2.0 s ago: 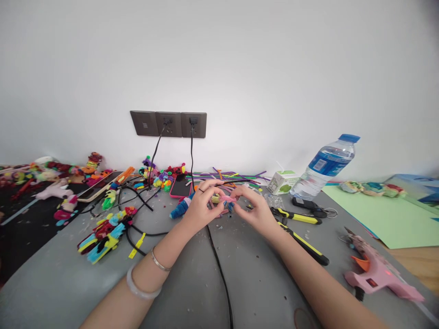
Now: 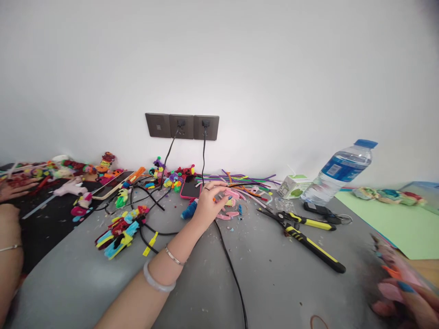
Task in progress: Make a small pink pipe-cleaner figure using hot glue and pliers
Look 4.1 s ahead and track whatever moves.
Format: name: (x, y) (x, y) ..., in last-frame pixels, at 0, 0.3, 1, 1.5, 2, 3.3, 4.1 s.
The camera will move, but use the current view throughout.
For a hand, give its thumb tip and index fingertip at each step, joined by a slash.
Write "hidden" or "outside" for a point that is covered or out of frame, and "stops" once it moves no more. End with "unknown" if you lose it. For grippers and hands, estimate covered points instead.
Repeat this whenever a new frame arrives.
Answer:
pink hot glue gun: hidden hidden (271, 177) (278, 184) (263, 187) (266, 189) (267, 187)
pink pipe-cleaner figure: (231, 194) (232, 195) (227, 189) (225, 186) (224, 186) (224, 186) (220, 185)
left hand: (227, 195)/(230, 192) (227, 196)/(230, 193) (224, 192)/(228, 187) (220, 190)/(222, 184) (220, 191)/(224, 186) (221, 191)/(224, 186) (220, 189)/(221, 183)

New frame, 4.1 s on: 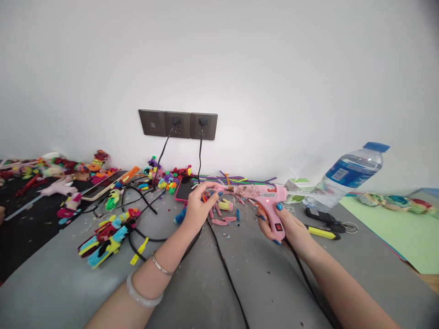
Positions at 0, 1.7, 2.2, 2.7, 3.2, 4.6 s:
pink hot glue gun: (268, 197) outside outside (411, 296) stops
pink pipe-cleaner figure: (217, 188) (221, 188) (215, 185) (214, 185) (216, 186) (233, 202)
short pink pipe-cleaner piece: (219, 222) (219, 222) (219, 222) (219, 222) (214, 223) (249, 193)
left hand: (216, 193)/(218, 187) (220, 191)/(216, 187) (215, 187)/(213, 185) (213, 186)/(211, 184) (215, 188)/(213, 186) (232, 204)/(229, 200)
right hand: (274, 203)/(260, 220) (427, 276)/(431, 299) unknown

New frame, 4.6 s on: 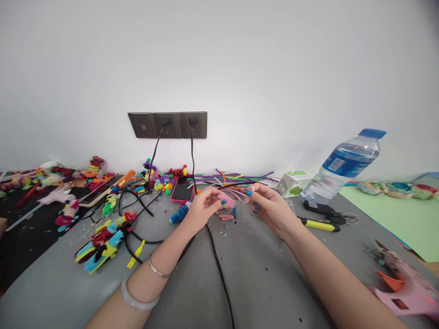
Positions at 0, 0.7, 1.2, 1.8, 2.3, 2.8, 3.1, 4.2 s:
short pink pipe-cleaner piece: (241, 190) (243, 186) (241, 191) (233, 196) hidden hidden hidden hidden
right hand: (247, 189)/(251, 194) (251, 187)/(249, 186) (247, 188)/(249, 190) (237, 196)/(239, 200) (233, 199)/(236, 204) (235, 201)/(238, 203) (235, 202)/(233, 205) (236, 204)/(230, 198)

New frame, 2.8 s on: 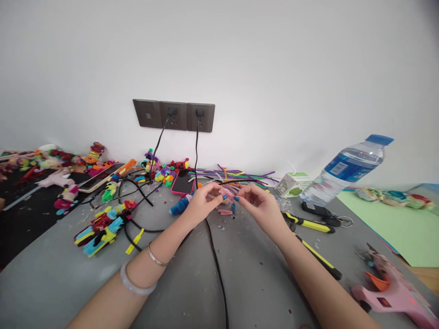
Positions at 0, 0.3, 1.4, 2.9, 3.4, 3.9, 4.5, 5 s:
right hand: (236, 196)/(238, 198) (236, 197)/(234, 200) (237, 200)/(231, 193) (232, 205)/(228, 195) (236, 200)/(232, 188) (233, 201)/(228, 192) (237, 196)/(237, 193) (237, 195)/(237, 192)

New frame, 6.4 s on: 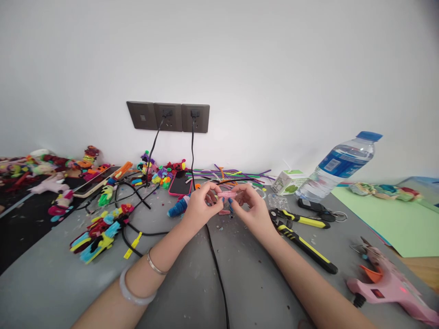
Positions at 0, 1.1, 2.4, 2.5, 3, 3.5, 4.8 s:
right hand: (231, 200)/(232, 193) (232, 199)/(234, 195) (233, 199)/(234, 196) (234, 199)/(234, 194) (236, 197)/(234, 195) (234, 194)/(233, 192) (358, 294)/(348, 282)

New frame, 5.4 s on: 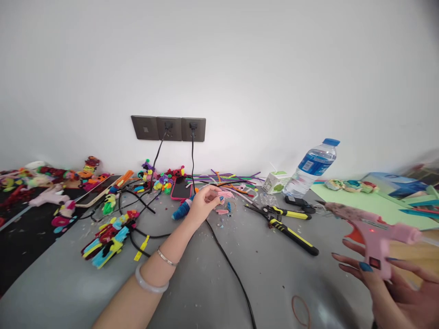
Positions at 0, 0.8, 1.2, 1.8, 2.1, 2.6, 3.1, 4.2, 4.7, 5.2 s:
pink hot glue gun: (310, 223) (256, 186) (252, 190) (251, 193) (252, 191) (253, 190) (255, 190) (341, 198) (364, 254) (358, 256)
pink pipe-cleaner figure: (224, 194) (222, 190) (217, 188) (219, 189) (219, 188) (216, 188) (215, 188) (218, 185) (218, 185) (214, 184)
left hand: (222, 198)/(221, 193) (220, 194)/(216, 190) (218, 194)/(214, 190) (218, 195)/(216, 190) (218, 195)/(216, 190) (216, 193)/(214, 188) (216, 192)/(213, 188) (217, 190)/(212, 186) (216, 192)/(212, 186) (212, 188)/(208, 184)

